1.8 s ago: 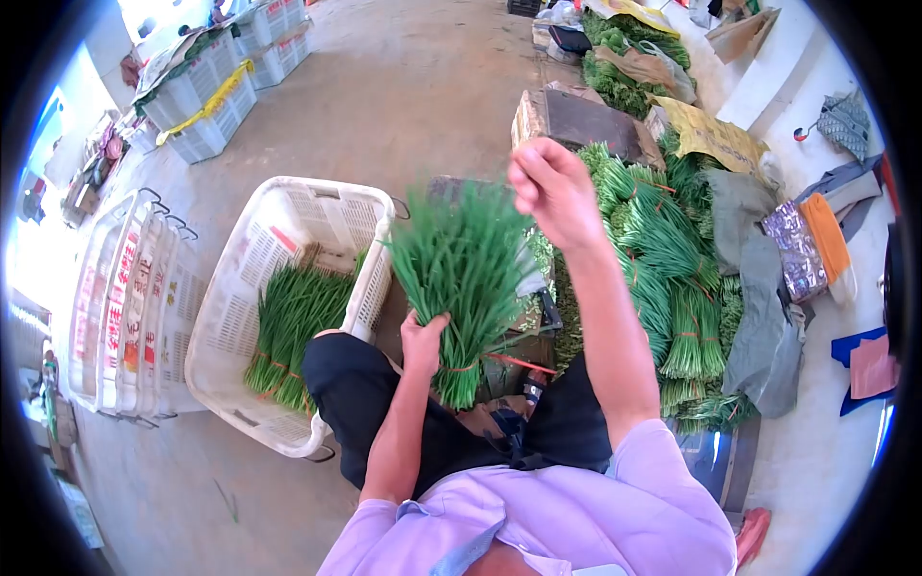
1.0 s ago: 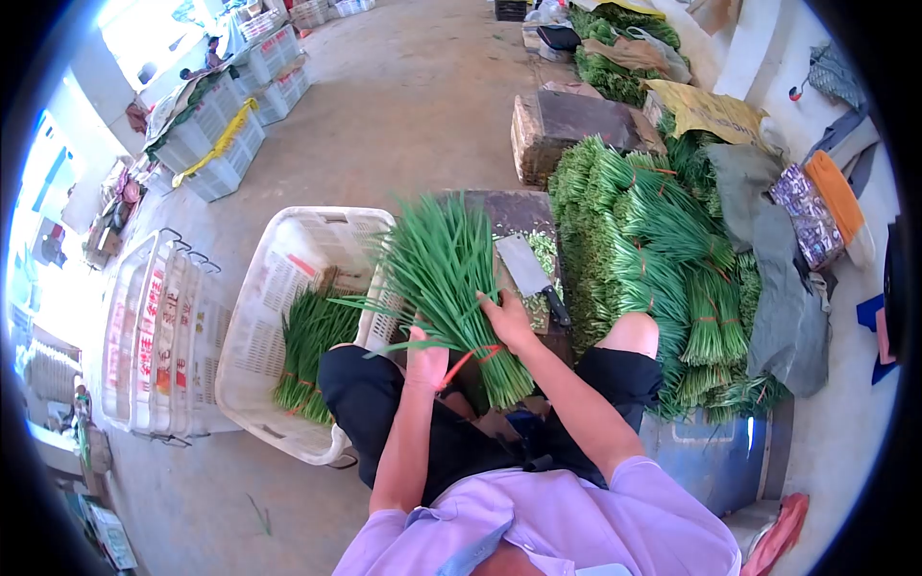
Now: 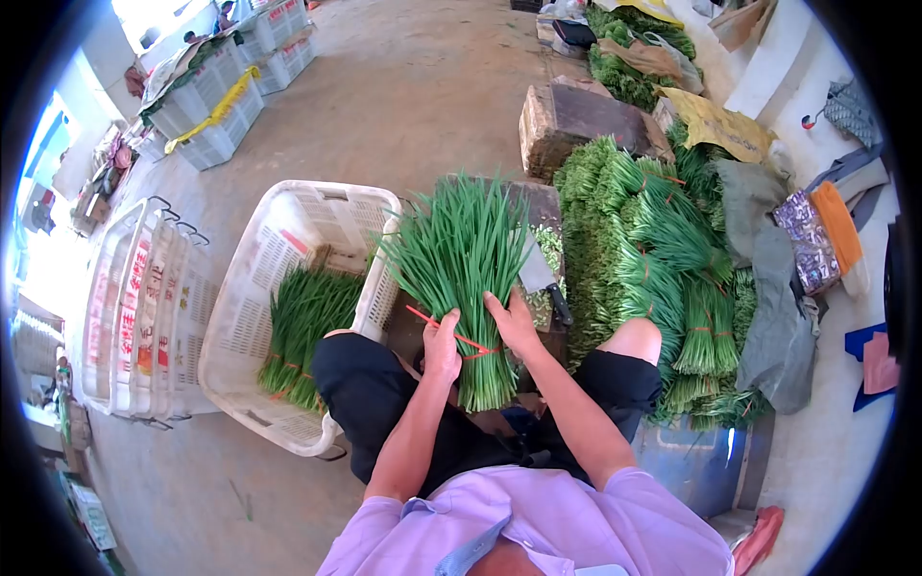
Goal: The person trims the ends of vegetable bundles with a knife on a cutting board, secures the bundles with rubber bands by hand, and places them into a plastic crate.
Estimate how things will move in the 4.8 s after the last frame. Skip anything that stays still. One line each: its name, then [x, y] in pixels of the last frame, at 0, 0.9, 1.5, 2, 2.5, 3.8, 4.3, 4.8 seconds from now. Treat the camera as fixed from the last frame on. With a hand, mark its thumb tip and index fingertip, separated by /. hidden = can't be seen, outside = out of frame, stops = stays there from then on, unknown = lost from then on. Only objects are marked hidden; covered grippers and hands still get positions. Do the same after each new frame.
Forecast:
bundle of green chives with red tie: [470, 294] [473, 294] [477, 295] [464, 299] [441, 300] [448, 292] [463, 293] [462, 293]
left hand: [454, 311]/[457, 301] [467, 318]/[467, 302] [474, 324]/[474, 308] [459, 315]/[460, 304] [445, 312]/[445, 304] [467, 315]/[448, 296] [485, 322]/[457, 296] [486, 325]/[460, 296]
right hand: [488, 294]/[499, 283] [495, 295]/[506, 283] [491, 280]/[492, 279] [491, 321]/[489, 314] [469, 362]/[465, 352] [440, 376]/[448, 371] [479, 278]/[471, 297] [473, 302]/[471, 289]

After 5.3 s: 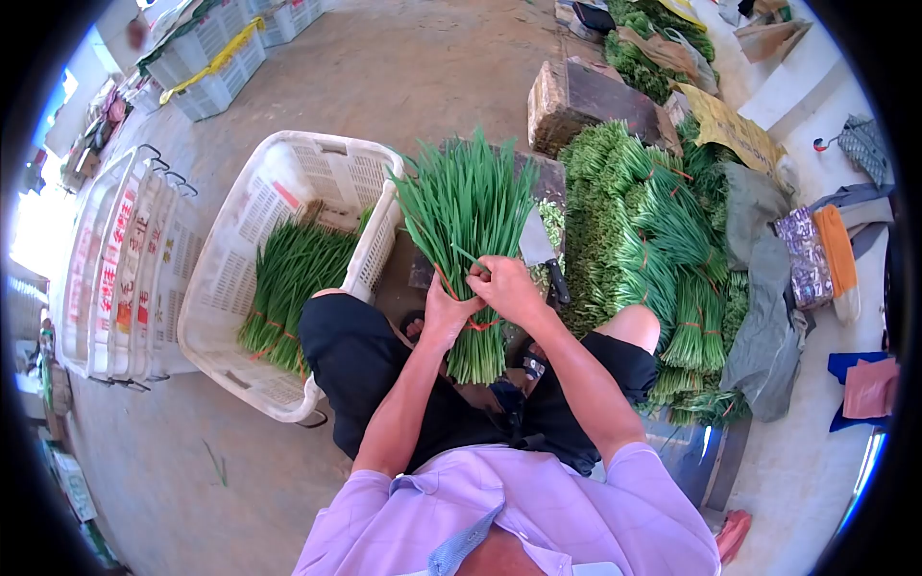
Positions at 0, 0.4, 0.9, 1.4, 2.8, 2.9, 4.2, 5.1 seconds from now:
left hand: [490, 297]/[467, 262] [469, 281]/[454, 260] [456, 282]/[455, 264] [465, 286]/[464, 268] [458, 273]/[452, 262] [460, 271]/[454, 259] [468, 281]/[467, 269] [474, 284]/[474, 273]
right hand: [471, 281]/[478, 277] [517, 306]/[518, 302] [479, 233]/[474, 229] [478, 227]/[477, 218] [432, 382]/[430, 380] [429, 440]/[423, 436] [467, 239]/[474, 224] [473, 243]/[477, 243]

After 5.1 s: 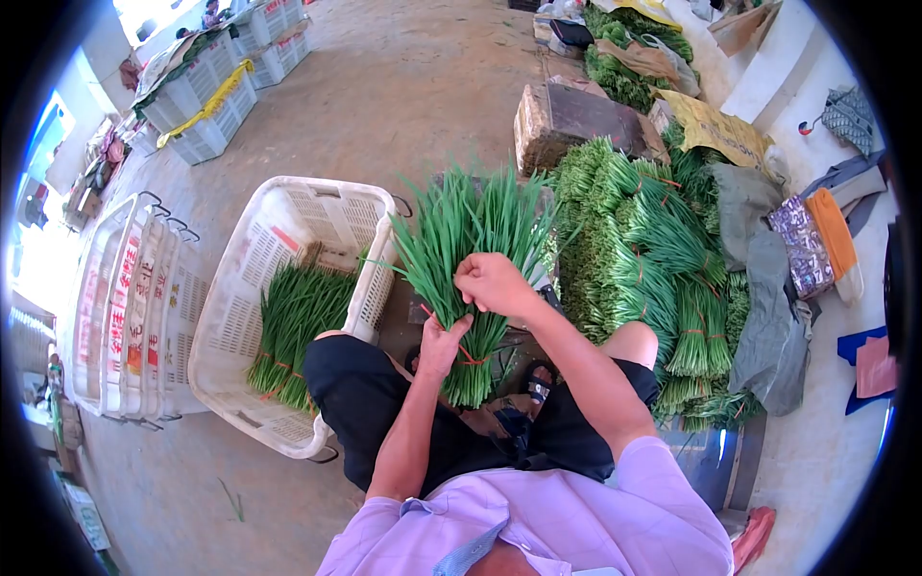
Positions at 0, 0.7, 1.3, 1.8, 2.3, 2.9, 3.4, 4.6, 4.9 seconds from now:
bundle of green chives with red tie: [467, 282] [467, 295] [453, 301] [477, 300] [330, 309] [310, 314] [311, 294] [297, 295] [297, 295]
bundle of green chives with red tie: [700, 328] [700, 328] [700, 328] [700, 328] [700, 328] [700, 328] [700, 328] [691, 340] [697, 299]
left hand: [469, 318]/[467, 306] [452, 301]/[450, 287] [427, 306]/[431, 296] [431, 297]/[453, 293] [318, 394]/[284, 345] [313, 288]/[298, 271] [353, 282]/[338, 266] [304, 331]/[285, 308] [513, 318]/[514, 254]
right hand: [462, 279]/[467, 278] [477, 311]/[485, 298] [492, 307]/[511, 281] [516, 309]/[497, 316] [348, 262]/[326, 332] [558, 275]/[513, 309] [656, 293]/[648, 312] [685, 337]/[703, 334] [719, 314]/[692, 311]

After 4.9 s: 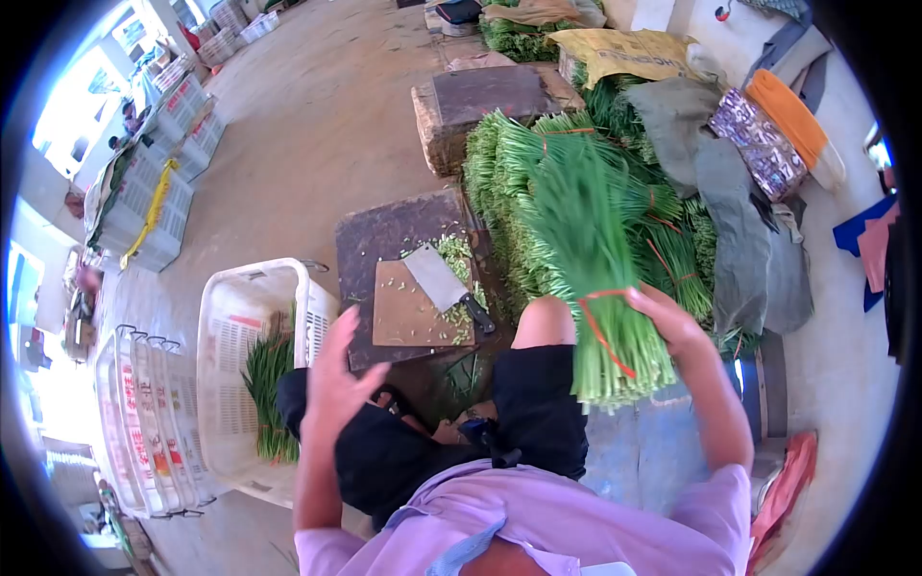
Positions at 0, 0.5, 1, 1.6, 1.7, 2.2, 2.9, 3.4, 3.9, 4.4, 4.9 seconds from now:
bundle of green chives with red tie: [599, 276] [394, 323] [381, 325] [380, 327] [378, 325] [376, 330] [375, 331] [375, 330] [369, 340] [314, 352] [339, 344]
cleaver with black handle: [441, 284] [445, 283] [470, 257] [454, 262] [454, 267] [448, 295] [442, 299] [444, 307] [426, 269] [419, 282] [419, 282]
left hand: [380, 367]/[354, 313] [406, 334]/[368, 279] [413, 325]/[377, 271] [431, 309]/[390, 270] [432, 311]/[393, 274] [432, 315]/[407, 284] [432, 316]/[412, 290] [430, 315]/[415, 290] [399, 317]/[368, 284] [379, 418]/[320, 405] [312, 332]/[339, 314]
right hand: [628, 290]/[603, 288] [464, 314]/[477, 285] [501, 296]/[506, 273] [487, 310]/[488, 287] [485, 313]/[486, 292] [473, 329]/[475, 311] [455, 324]/[461, 315] [463, 335]/[469, 329] [442, 300]/[450, 289] [358, 312]/[327, 348] [364, 368]/[364, 341]

